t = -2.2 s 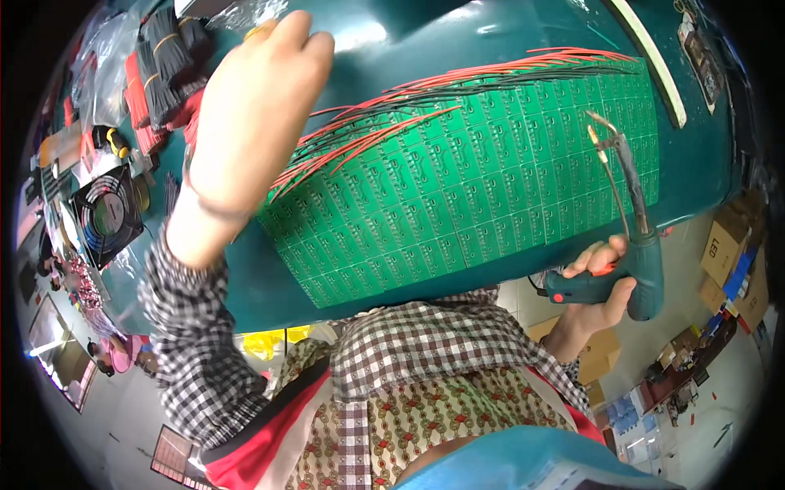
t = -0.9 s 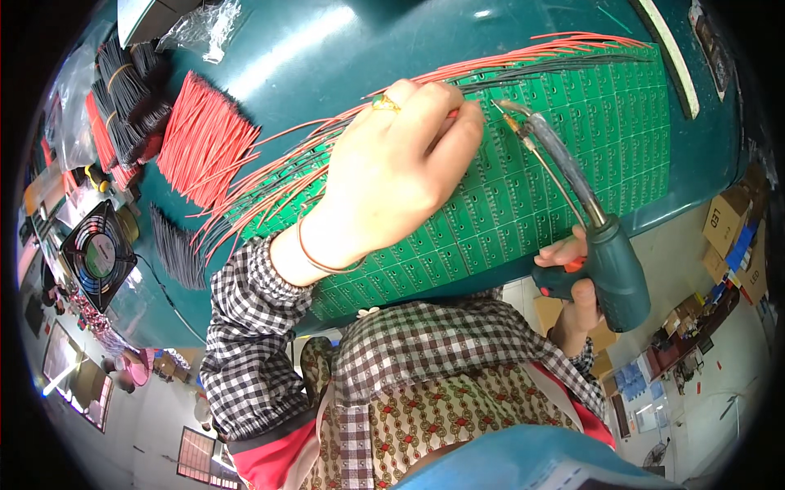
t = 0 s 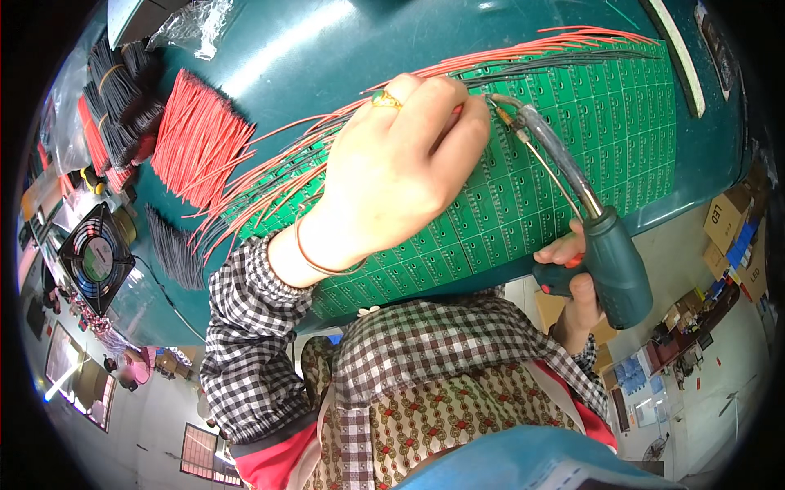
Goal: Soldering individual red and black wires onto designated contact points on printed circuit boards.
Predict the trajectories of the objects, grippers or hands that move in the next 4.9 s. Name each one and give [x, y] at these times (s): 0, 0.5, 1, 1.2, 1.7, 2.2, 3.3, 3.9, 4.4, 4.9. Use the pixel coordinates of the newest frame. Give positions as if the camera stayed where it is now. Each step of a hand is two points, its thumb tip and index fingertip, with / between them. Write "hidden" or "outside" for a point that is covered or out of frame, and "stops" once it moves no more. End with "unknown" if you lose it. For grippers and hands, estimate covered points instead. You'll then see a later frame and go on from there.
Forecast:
dark green soldering gun: [602, 228] [606, 229] [603, 228] [609, 231] [619, 229] [637, 225] [610, 225] [607, 225] [630, 228] [652, 227]
left hand: [451, 135]/[471, 107] [440, 136]/[474, 107] [440, 131]/[473, 106] [438, 136]/[472, 107] [446, 136]/[470, 109] [440, 117]/[485, 92] [456, 132]/[482, 103] [454, 128]/[483, 101] [456, 126]/[482, 100] [465, 135]/[501, 92]
right hand: [577, 282]/[573, 214] [579, 286]/[573, 214] [577, 284]/[569, 214] [582, 286]/[573, 214] [601, 285]/[582, 216] [621, 277]/[602, 205] [588, 280]/[576, 213] [583, 281]/[574, 214] [612, 281]/[590, 215] [634, 277]/[615, 209]

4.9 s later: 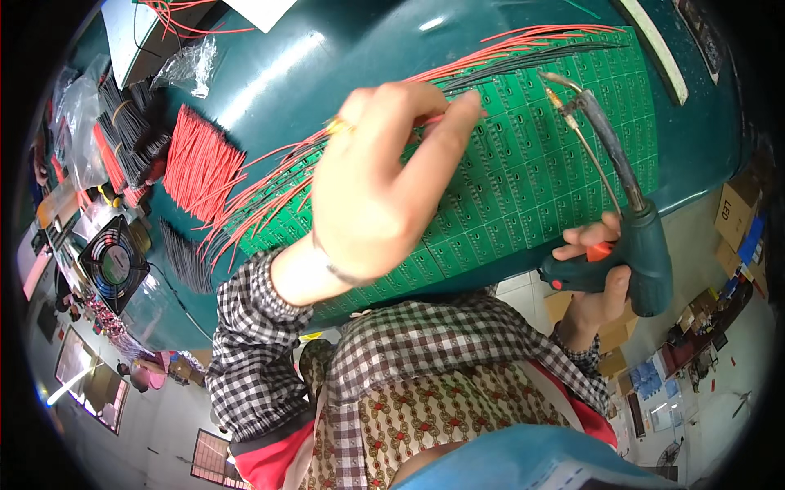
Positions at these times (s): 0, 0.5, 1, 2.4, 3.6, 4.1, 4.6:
dark green soldering gun: [642, 224] [631, 228] [622, 229] [600, 228] [636, 226] [628, 227] [611, 230]
small bunch of red wires: [432, 120] [426, 132] [438, 117] [444, 118] [447, 125] [444, 114] [449, 116]
left hand: [436, 146]/[463, 102] [432, 149]/[454, 119] [445, 129]/[460, 109] [439, 129]/[467, 110] [441, 127]/[477, 107] [448, 128]/[467, 99] [452, 127]/[471, 104]
right hand: [623, 277]/[604, 208] [615, 281]/[593, 211] [604, 285]/[588, 215] [572, 284]/[570, 215] [620, 280]/[598, 212] [606, 285]/[592, 209] [586, 282]/[578, 212]

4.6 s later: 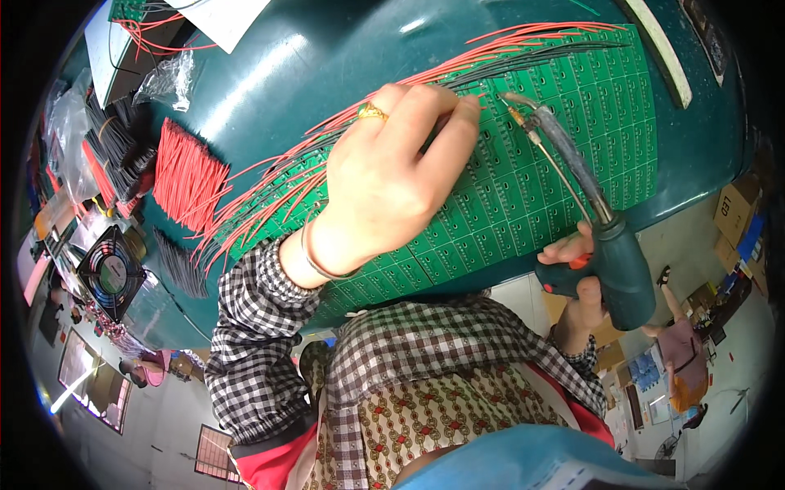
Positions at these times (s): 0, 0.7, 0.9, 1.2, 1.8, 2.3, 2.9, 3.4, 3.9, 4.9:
dark green soldering gun: [611, 234] [607, 227] [606, 225] [607, 229] [645, 226] [626, 224] [647, 226] [629, 229] [618, 222] [632, 228]
small bunch of red wires: [443, 118] [446, 116] [447, 116] [446, 117] [450, 103] [460, 104] [472, 105] [473, 106] [465, 106] [472, 106]
left hand: [446, 128]/[466, 104] [446, 131]/[469, 105] [447, 130]/[471, 104] [448, 131]/[468, 105] [453, 124]/[478, 95] [434, 141]/[465, 117] [481, 118]/[505, 98] [474, 117]/[508, 96] [473, 123]/[497, 96] [478, 123]/[502, 96]
right hand: [584, 288]/[577, 213] [580, 283]/[574, 212] [580, 281]/[576, 210] [581, 287]/[573, 214] [628, 285]/[603, 215] [617, 260]/[600, 205] [631, 275]/[614, 205] [608, 280]/[595, 207] [596, 275]/[587, 206] [612, 279]/[599, 211]

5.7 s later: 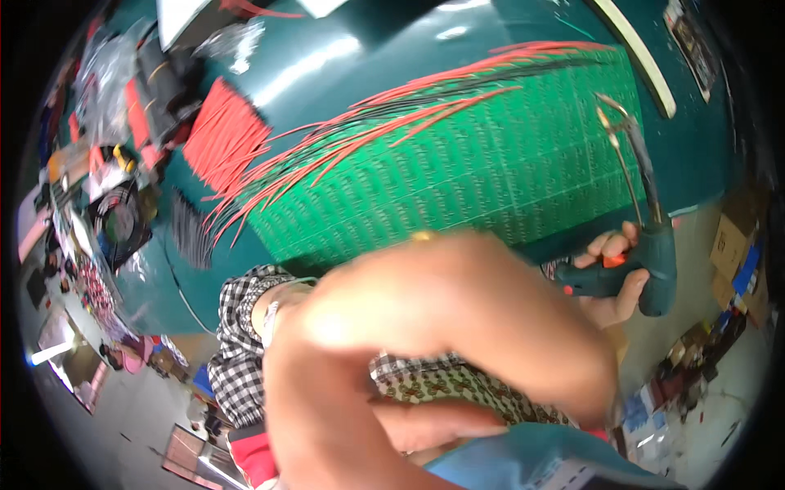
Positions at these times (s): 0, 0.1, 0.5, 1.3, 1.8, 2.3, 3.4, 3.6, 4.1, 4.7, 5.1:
dark green soldering gun: [654, 239] [663, 247] [653, 243] [640, 220] [658, 215] [665, 223] [622, 235] [621, 234] [624, 234] [628, 234] [645, 235]
small bunch of red wires: hidden hidden hidden [253, 114] [323, 59] [494, 96] [508, 114] [508, 114] [507, 115] [507, 117] [498, 116]
left hand: [531, 345]/[536, 344] [495, 414]/[486, 430] [292, 353]/[265, 351] [258, 117]/[250, 117] [304, 78]/[305, 73] [496, 112]/[526, 101] [498, 134]/[521, 110] [500, 132]/[523, 107] [497, 128]/[525, 109] [497, 127]/[526, 111] [492, 124]/[529, 109]
right hand: [650, 284]/[628, 222] [649, 286]/[628, 224] [645, 283]/[630, 224] [635, 243]/[618, 208] [652, 247]/[632, 201] [654, 262]/[638, 206] [603, 275]/[597, 220] [599, 275]/[595, 220] unknown

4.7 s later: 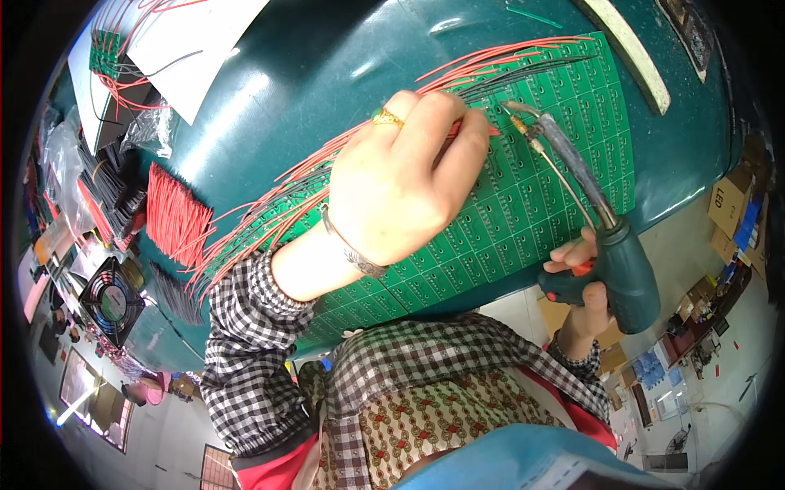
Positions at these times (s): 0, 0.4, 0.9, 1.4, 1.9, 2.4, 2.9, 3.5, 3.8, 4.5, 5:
dark green soldering gun: [614, 238] [634, 237] [632, 234] [615, 235] [610, 232] [610, 231] [620, 238] [636, 234] [638, 233] [694, 217] [707, 222]
small green circuit board with attached wires: [104, 53] [104, 53] [104, 53] [104, 53] [104, 53] [104, 53] [104, 53] [104, 53] [104, 53] [104, 53] [155, 63]
small bunch of red wires: [453, 129] [439, 135] [453, 121] [459, 122] [465, 123] [468, 123] [468, 123] [444, 128] [470, 120] [498, 160] [101, 69]
left hand: [444, 142]/[475, 119] [434, 144]/[475, 121] [464, 130]/[480, 105] [467, 136]/[484, 113] [461, 139]/[483, 114] [465, 137]/[488, 116] [464, 139]/[486, 115] [457, 147]/[482, 115] [467, 126]/[503, 108] [506, 191]/[528, 146] [148, 55]/[125, 63]
right hand: [593, 290]/[581, 221] [613, 296]/[599, 219] [613, 289]/[602, 214] [596, 287]/[584, 219] [588, 288]/[579, 218] [587, 286]/[579, 218] [598, 289]/[585, 222] [620, 288]/[602, 216] [624, 280]/[608, 211] [697, 238]/[671, 199] [708, 249]/[690, 206]

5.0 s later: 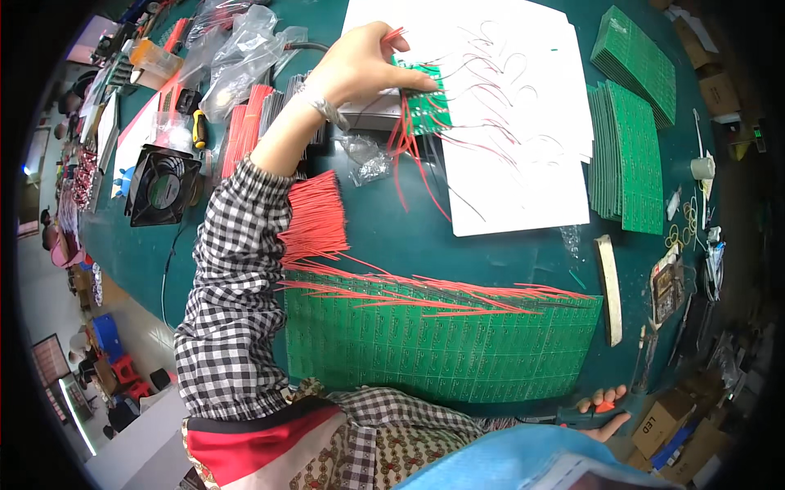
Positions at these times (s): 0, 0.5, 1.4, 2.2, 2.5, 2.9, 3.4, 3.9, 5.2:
dark green soldering gun: [630, 398] [641, 398] [623, 401] [593, 382] [586, 382] [577, 385] [572, 383] [571, 381] [567, 376]
small green circuit board with attached wires: [424, 98] [440, 105] [424, 114] [438, 70] stops
small bunch of red wires: [390, 37] [416, 58] [366, 54] [531, 264] [537, 264] [538, 275] [541, 278] [523, 271] [527, 275]
left hand: [427, 87]/[395, 55] [450, 91]/[425, 62] [392, 73]/[376, 42] [514, 266]/[532, 264] [529, 275]/[544, 268] [522, 279]/[538, 271] [520, 274]/[544, 269] [517, 282]/[541, 272] [520, 280]/[542, 273]
right hand: [626, 415]/[621, 388] [635, 415]/[631, 389] [627, 416]/[618, 387] [582, 407]/[572, 368] [570, 407]/[566, 367] [559, 408]/[557, 371] [556, 404]/[553, 368] [553, 401]/[552, 367] [545, 398]/[549, 365]

